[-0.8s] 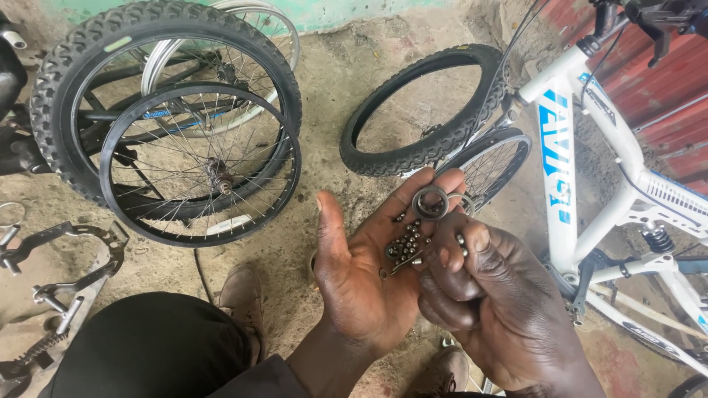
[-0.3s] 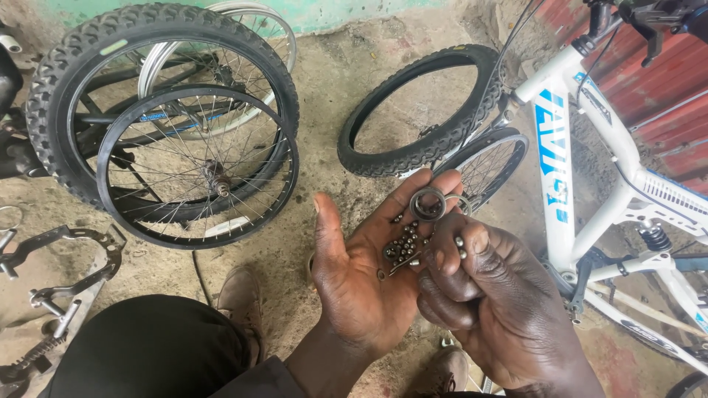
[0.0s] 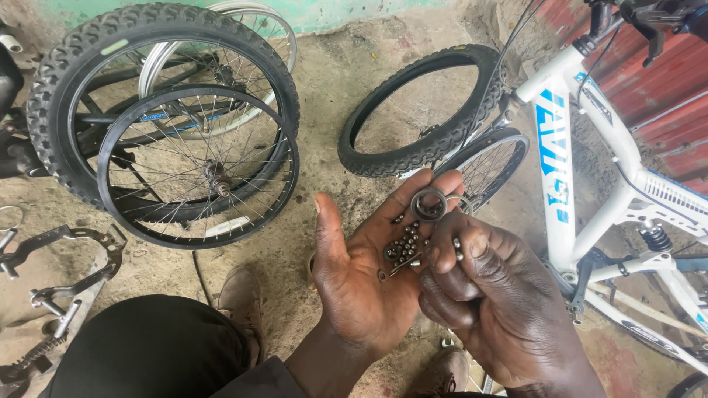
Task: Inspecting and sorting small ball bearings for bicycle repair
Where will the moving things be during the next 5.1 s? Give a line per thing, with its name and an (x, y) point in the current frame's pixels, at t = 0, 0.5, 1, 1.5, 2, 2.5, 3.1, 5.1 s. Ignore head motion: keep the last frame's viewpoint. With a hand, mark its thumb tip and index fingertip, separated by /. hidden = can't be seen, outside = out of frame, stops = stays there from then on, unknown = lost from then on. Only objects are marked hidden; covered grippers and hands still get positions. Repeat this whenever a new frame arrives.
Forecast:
handful of ball bearings and metal rings: (412, 233) (412, 228) (355, 178) (337, 234) hidden hidden hidden hidden
round clear lid with ball bearings: hidden hidden (427, 323) (427, 323) (427, 323) (427, 323) (427, 323) (447, 328)
left hand: (309, 206)/(427, 178) (311, 207)/(425, 177) (296, 152)/(358, 137) (325, 214)/(332, 218) (321, 272)/(322, 277) (365, 261)/(363, 255) (336, 329)/(346, 309) unknown
right hand: (474, 235)/(448, 267) (411, 264)/(393, 255) (591, 166)/(567, 177) (618, 169)/(592, 166) (684, 205)/(661, 204) (484, 364)/(474, 351) (432, 358)/(432, 346) (461, 342)/(460, 350)

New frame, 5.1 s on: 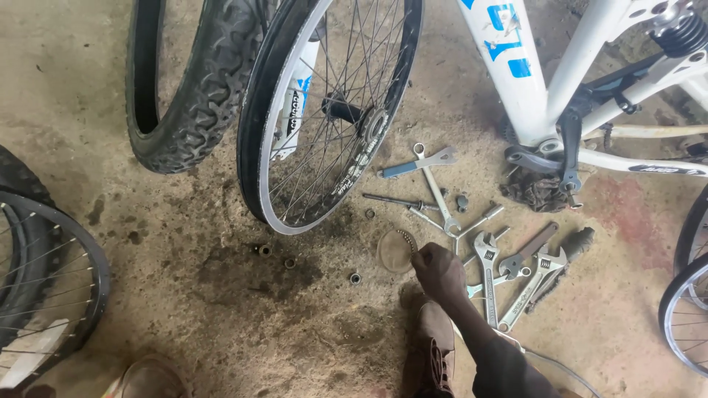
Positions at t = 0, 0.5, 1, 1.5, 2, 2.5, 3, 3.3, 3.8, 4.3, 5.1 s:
round clear lid with ball bearings: (396, 250) (388, 221) stops
small ball bearing retainer ring: hidden hidden (286, 367) (284, 355) (291, 329) (294, 324) (290, 320) (288, 320) (286, 321) (286, 311) (285, 315)
right hand: (417, 258)/(419, 265) (424, 234)/(426, 231) (306, 367)/(302, 362) (300, 356)/(295, 347) (304, 329)/(303, 321) (310, 325)/(306, 313) (300, 325)/(303, 321) (297, 329)/(295, 326) (303, 320)/(297, 326) (304, 314)/(297, 311) (291, 326)/(299, 320)

